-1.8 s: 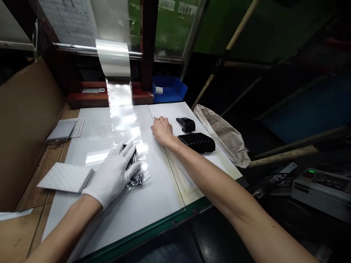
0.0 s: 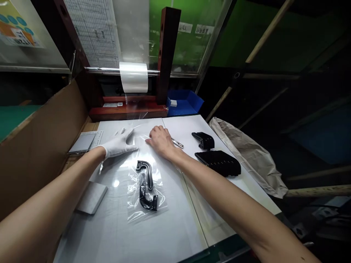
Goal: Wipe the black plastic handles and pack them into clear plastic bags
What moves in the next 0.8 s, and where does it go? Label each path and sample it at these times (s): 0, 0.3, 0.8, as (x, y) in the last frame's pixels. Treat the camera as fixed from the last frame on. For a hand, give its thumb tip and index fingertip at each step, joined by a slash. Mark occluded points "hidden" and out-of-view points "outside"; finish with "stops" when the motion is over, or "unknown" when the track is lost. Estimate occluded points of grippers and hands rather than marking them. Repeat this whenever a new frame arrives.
curved black plastic handle: (145, 197) (145, 197) (146, 205)
clear plastic film piece: (145, 179) (146, 180) (148, 199)
left hand: (141, 146)/(134, 127) (143, 147)/(139, 133) (143, 208)/(149, 206)
right hand: (147, 139)/(149, 139) (149, 142)/(151, 144) (164, 201)/(157, 206)

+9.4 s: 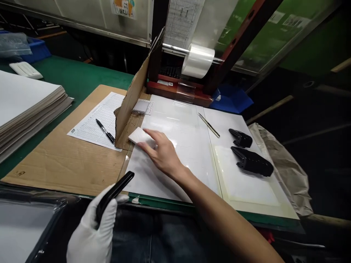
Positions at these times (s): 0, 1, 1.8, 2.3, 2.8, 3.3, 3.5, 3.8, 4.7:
white sponge pad: (140, 137) (158, 230) (174, 187) (178, 179) (161, 189) (177, 185) (178, 188) (186, 203) (170, 193)
curved black plastic handle: (112, 193) (166, 196) (161, 205) (158, 211) (160, 212) (165, 202) (171, 199) (173, 204) (162, 207)
left hand: (112, 196)/(111, 192) (166, 207)/(160, 198) unknown
right hand: (135, 145)/(139, 132) (172, 251)/(168, 226) (178, 208)/(172, 201) (177, 202)/(172, 192) (173, 205)/(165, 194) (187, 201)/(176, 188) (191, 201)/(179, 186) (202, 201)/(190, 185) (185, 201)/(185, 179)

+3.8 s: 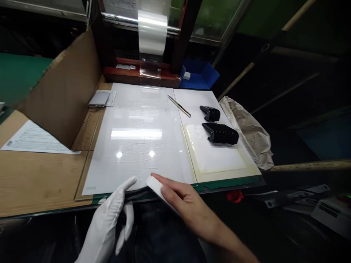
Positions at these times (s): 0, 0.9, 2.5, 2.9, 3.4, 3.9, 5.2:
white sponge pad: (157, 188) (140, 184) (130, 206) (144, 183) (131, 184) (129, 166) hidden
curved black plastic handle: (137, 194) (124, 201) hidden (125, 203) (121, 207) (116, 211) outside
left hand: (129, 193)/(133, 182) (120, 183)/(137, 190) (143, 198)/(144, 196) (140, 199)/(136, 197) unknown
right hand: (160, 185)/(152, 171) (142, 190)/(143, 167) (157, 213)/(143, 189) (143, 204)/(130, 200) (132, 204)/(119, 198) (119, 177)/(114, 165) unknown

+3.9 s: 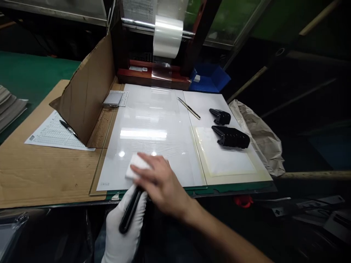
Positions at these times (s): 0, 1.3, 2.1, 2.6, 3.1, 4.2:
white sponge pad: (137, 167) hidden (117, 130) stops
curved black plastic handle: (131, 210) outside (224, 166) (127, 142) (139, 147) (173, 136)
roll of clear plastic film: (167, 37) (167, 37) (167, 37) (167, 37) (167, 34) (185, 35)
left hand: (141, 200)/(138, 186) outside (251, 160)/(232, 160) (140, 132)/(137, 134) (140, 131)/(138, 142) (164, 139)/(161, 147)

